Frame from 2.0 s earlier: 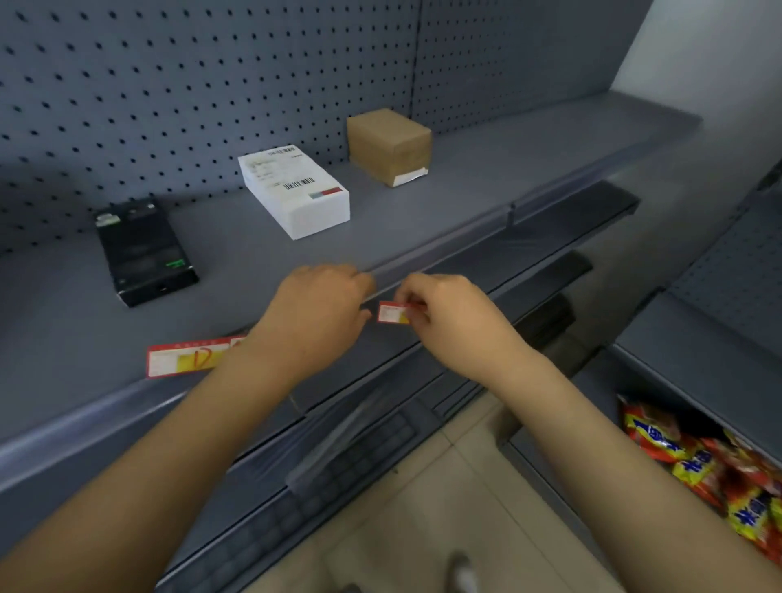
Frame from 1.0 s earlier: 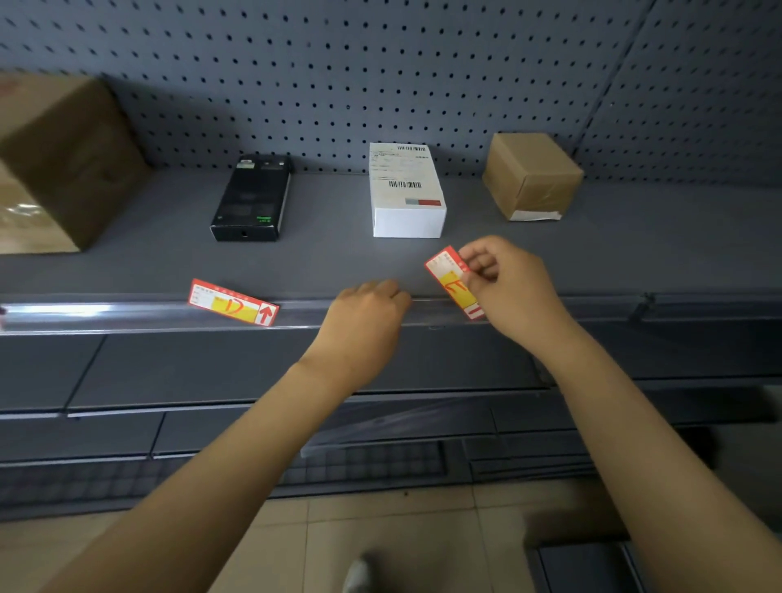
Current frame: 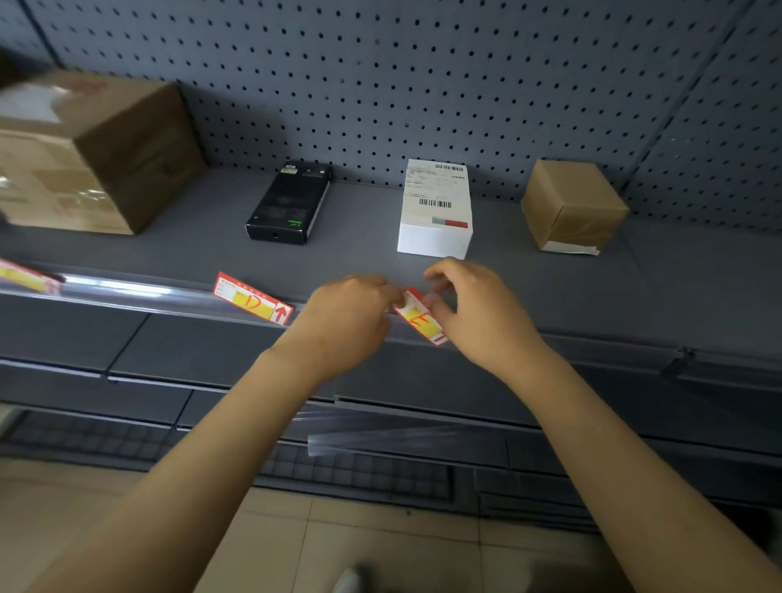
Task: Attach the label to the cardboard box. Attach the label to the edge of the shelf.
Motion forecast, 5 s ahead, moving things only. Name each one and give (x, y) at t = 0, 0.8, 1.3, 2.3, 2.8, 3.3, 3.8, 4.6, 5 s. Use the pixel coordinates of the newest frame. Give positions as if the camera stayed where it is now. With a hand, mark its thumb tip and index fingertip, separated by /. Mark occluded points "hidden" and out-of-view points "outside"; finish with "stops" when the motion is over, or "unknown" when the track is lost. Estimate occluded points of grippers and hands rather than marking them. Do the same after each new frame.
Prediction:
left hand: (385, 308)/(403, 292) outside outside outside outside outside outside outside outside
right hand: (431, 293)/(426, 272) outside outside outside outside outside outside outside outside

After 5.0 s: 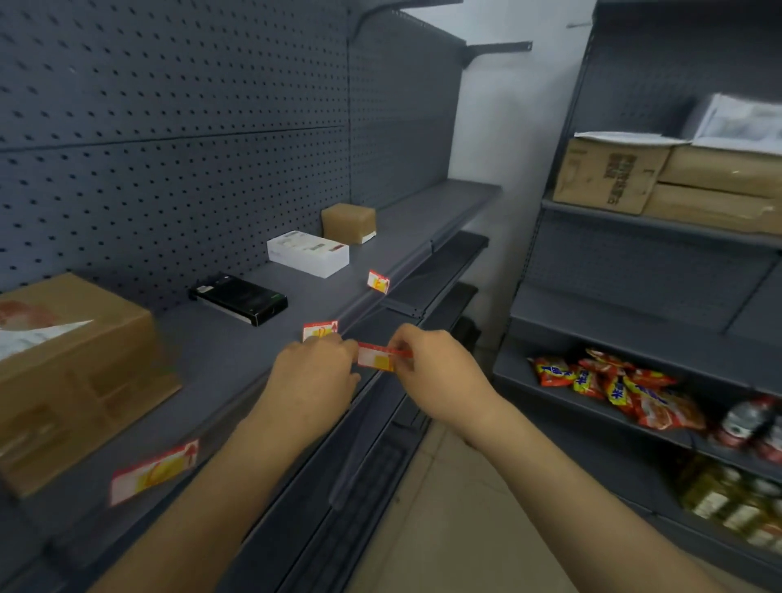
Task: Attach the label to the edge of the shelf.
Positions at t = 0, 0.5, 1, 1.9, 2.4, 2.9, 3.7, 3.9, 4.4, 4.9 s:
red and yellow label marked F: (382, 358) (439, 290) (442, 248) (418, 240) (410, 243) (413, 255) (417, 254) (416, 255) stops
left hand: (360, 363)/(355, 351) (423, 287)/(416, 281) (427, 264)/(419, 262) (417, 250)/(413, 247) (415, 257)/(411, 252) (416, 254)/(414, 248) (414, 243)/(417, 242) (412, 242)/(416, 242) (418, 251)/(415, 246) (418, 255)/(416, 252)
right hand: (400, 350)/(394, 350) (453, 281)/(450, 282) (456, 240)/(451, 243) (427, 231)/(425, 234) (420, 235)/(416, 235) (420, 245)/(416, 245) (428, 248)/(425, 243) stops

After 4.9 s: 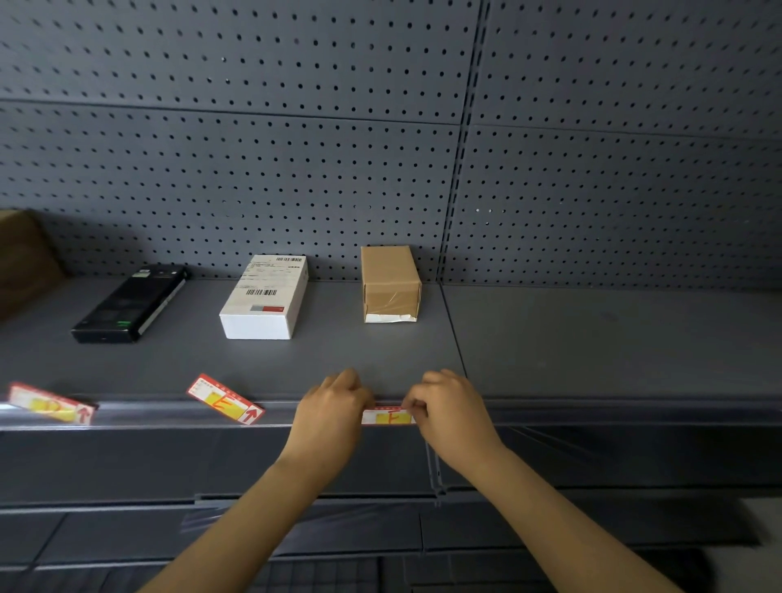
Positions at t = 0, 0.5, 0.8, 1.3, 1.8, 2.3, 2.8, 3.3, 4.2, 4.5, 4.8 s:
red and yellow label marked E: (225, 400) (225, 400) (225, 400) (228, 412) (239, 417) (230, 417) (245, 416) stops
red and yellow label marked D: (51, 403) (51, 403) (51, 403) (51, 403) (51, 403) (51, 403) (51, 403) (55, 413) (61, 419) (66, 418) (39, 418)
left hand: (364, 410)/(375, 401) (287, 445)/(311, 423) (202, 423)/(228, 386) (178, 395)/(194, 398) (197, 409)/(216, 400) (180, 421)/(210, 405) (7, 404)/(38, 384) outside/(23, 401) outside/(13, 419) outside/(26, 405) outside
right hand: (415, 406)/(402, 407) (367, 411)/(345, 408) (273, 410)/(273, 395) (241, 410)/(238, 412) (255, 411)/(249, 411) (227, 422)/(238, 423) (92, 421)/(93, 411) (65, 422)/(60, 418) (72, 422)/(67, 421) (86, 441)/(69, 429) (49, 444)/(21, 432)

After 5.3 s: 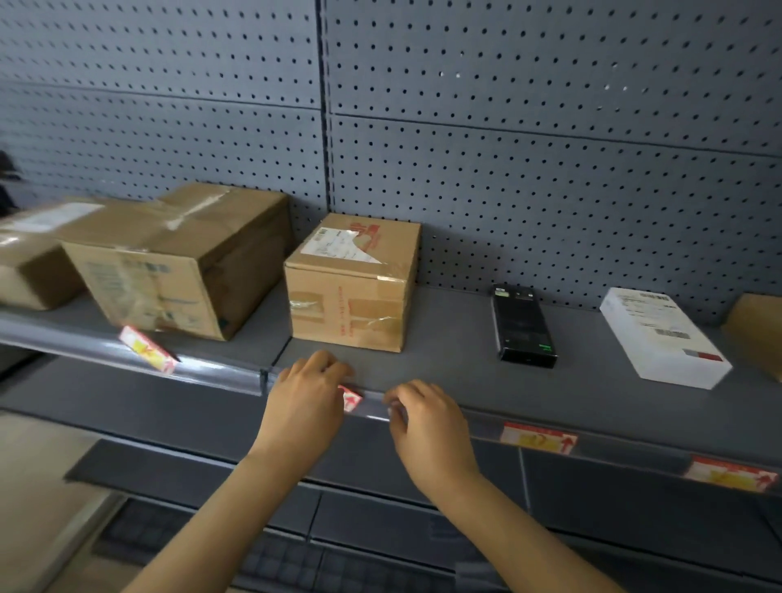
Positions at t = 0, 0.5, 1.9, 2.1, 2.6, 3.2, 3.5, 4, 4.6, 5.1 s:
red and yellow label marked C: (348, 397) (324, 392) (348, 403) stops
red and yellow label marked B: (148, 348) (148, 348) (148, 348) (155, 345) (164, 354) (157, 359) (162, 365) (156, 363) stops
left hand: (329, 408)/(344, 386) (280, 394)/(288, 391) (225, 386)/(233, 378) (143, 368)/(153, 356) (104, 339)/(115, 334) (110, 349)/(110, 348) (106, 372)/(111, 363) (104, 364)/(119, 357) outside outside
right hand: (395, 413)/(387, 405) (350, 404)/(341, 399) (278, 412)/(259, 399) (196, 383)/(188, 377) (155, 360)/(150, 359) (163, 353)/(151, 356) (172, 370)/(157, 365) (169, 383)/(151, 369) (23, 345)/(20, 340) outside

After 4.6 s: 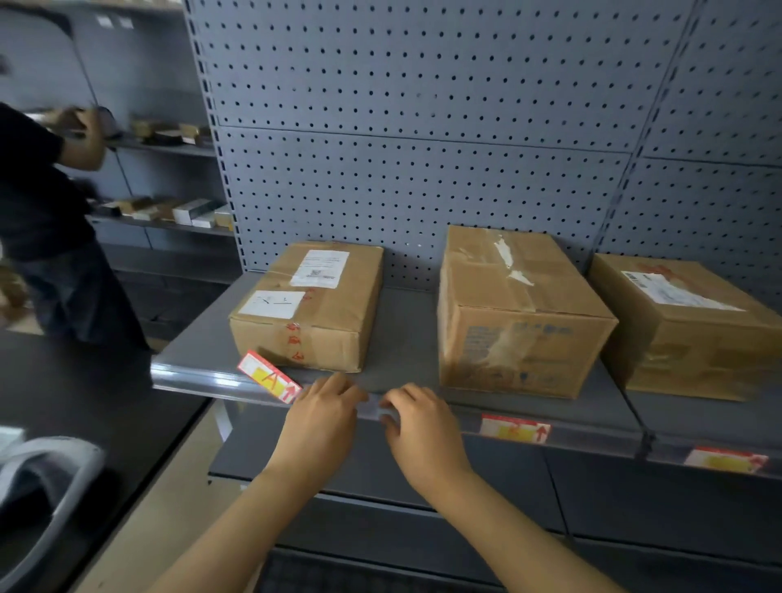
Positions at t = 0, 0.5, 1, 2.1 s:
red and yellow label marked A: (269, 377) (273, 382) (280, 389) (288, 396)
left hand: (339, 433)/(360, 412) (235, 380)/(255, 364) (252, 370)/(265, 374) (258, 389)/(281, 370)
right hand: (388, 418)/(386, 413) (283, 394)/(286, 388) (301, 382)/(299, 380) (308, 392)/(304, 384)

